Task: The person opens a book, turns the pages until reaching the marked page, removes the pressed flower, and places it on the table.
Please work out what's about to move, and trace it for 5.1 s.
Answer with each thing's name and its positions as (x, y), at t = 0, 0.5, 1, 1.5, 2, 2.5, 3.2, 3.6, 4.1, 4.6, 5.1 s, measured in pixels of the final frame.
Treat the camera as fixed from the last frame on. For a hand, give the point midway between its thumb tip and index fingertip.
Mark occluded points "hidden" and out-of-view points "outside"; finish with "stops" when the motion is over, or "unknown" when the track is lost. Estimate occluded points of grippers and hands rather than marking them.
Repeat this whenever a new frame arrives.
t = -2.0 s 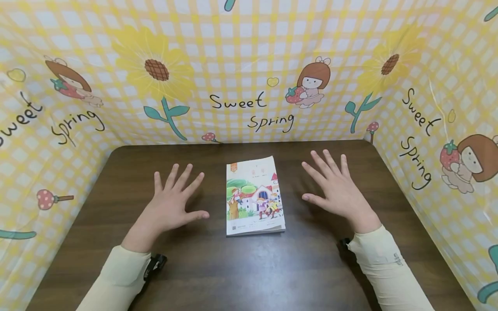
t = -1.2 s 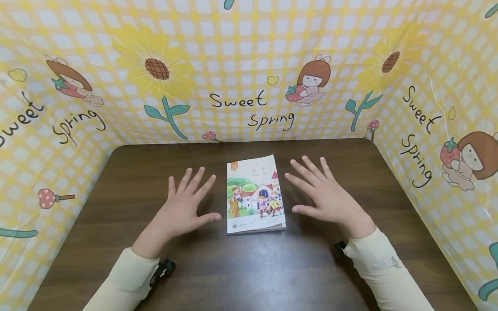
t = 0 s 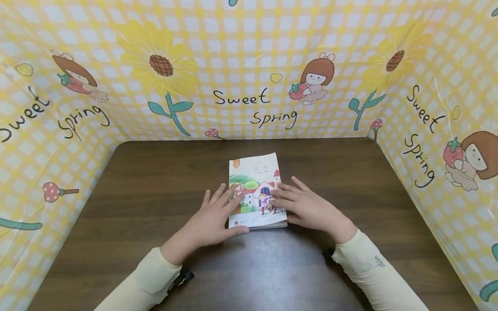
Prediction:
illustrated paperback book: (257, 191) (257, 191) (257, 191) (255, 192) (244, 193) (233, 194) stops
left hand: (239, 209) (252, 213) (251, 210) (233, 196) (215, 196) (219, 210) (229, 214) (233, 219) (239, 219) (234, 202) (227, 197)
right hand: (269, 210) (269, 205) (266, 196) (264, 212) (263, 219) (263, 219) (267, 221) (274, 217) (269, 204) (272, 190) (266, 214)

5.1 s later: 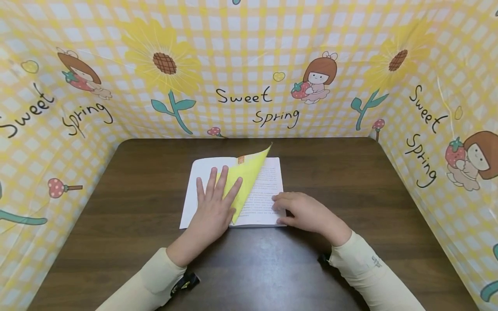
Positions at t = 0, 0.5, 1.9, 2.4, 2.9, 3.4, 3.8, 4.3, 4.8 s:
left hand: (229, 195) (231, 202) (232, 210) (235, 215) (239, 218) (237, 213) (233, 197) (224, 190) (227, 195)
right hand: (267, 212) (268, 217) (270, 217) (274, 209) (272, 202) (271, 194) (269, 201) (267, 218) (267, 219)

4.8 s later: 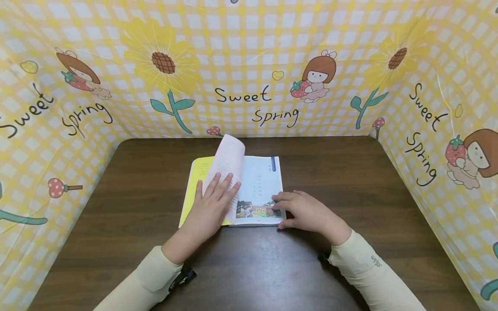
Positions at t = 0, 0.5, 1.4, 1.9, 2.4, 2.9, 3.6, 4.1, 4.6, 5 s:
left hand: (226, 195) (225, 201) (223, 205) (231, 208) (237, 213) (238, 212) (225, 194) (227, 196) (226, 201) (223, 205)
right hand: (267, 218) (267, 217) (271, 217) (272, 207) (271, 202) (268, 197) (267, 203) (266, 216) (269, 217) (270, 216)

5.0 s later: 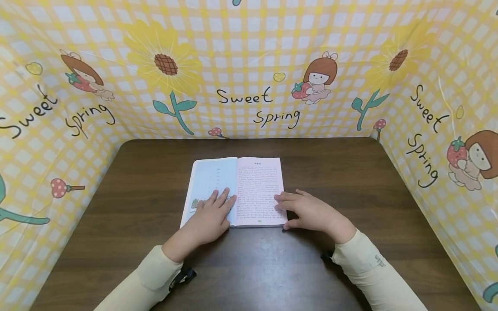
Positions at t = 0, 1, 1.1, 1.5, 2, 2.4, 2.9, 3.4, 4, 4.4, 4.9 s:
left hand: (224, 206) (232, 210) (233, 211) (236, 214) (237, 215) (237, 214) (235, 207) (227, 193) (232, 198) (229, 204) (223, 206)
right hand: (271, 217) (274, 206) (274, 205) (274, 202) (272, 200) (271, 198) (275, 190) (267, 213) (268, 218) stops

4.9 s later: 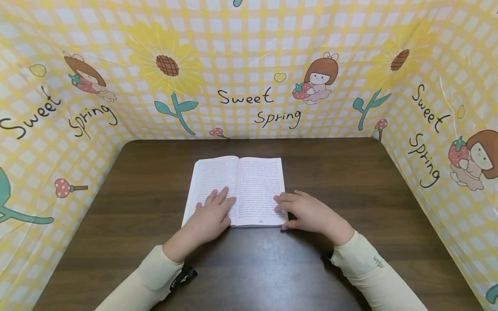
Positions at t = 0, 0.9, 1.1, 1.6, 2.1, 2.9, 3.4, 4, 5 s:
left hand: (225, 206) (229, 207) (232, 210) (234, 211) (239, 215) (237, 212) (227, 195) (233, 203) (230, 208)
right hand: (271, 219) (275, 217) (279, 216) (277, 212) (274, 204) (272, 193) (272, 193) (268, 214) (274, 216)

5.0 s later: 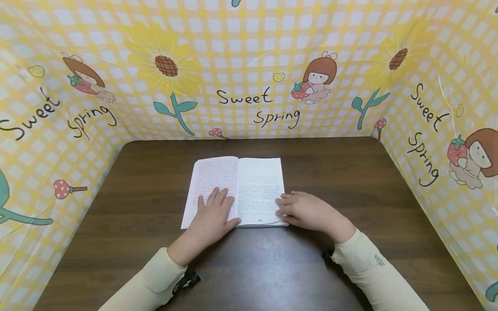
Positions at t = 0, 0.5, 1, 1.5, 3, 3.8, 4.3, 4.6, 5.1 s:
left hand: (230, 208) (237, 213) (240, 215) (239, 213) (230, 196) (227, 206) (233, 208) (236, 211) (240, 215)
right hand: (273, 216) (275, 213) (273, 204) (270, 199) (265, 212) (268, 213) (274, 216) (272, 207) (271, 202)

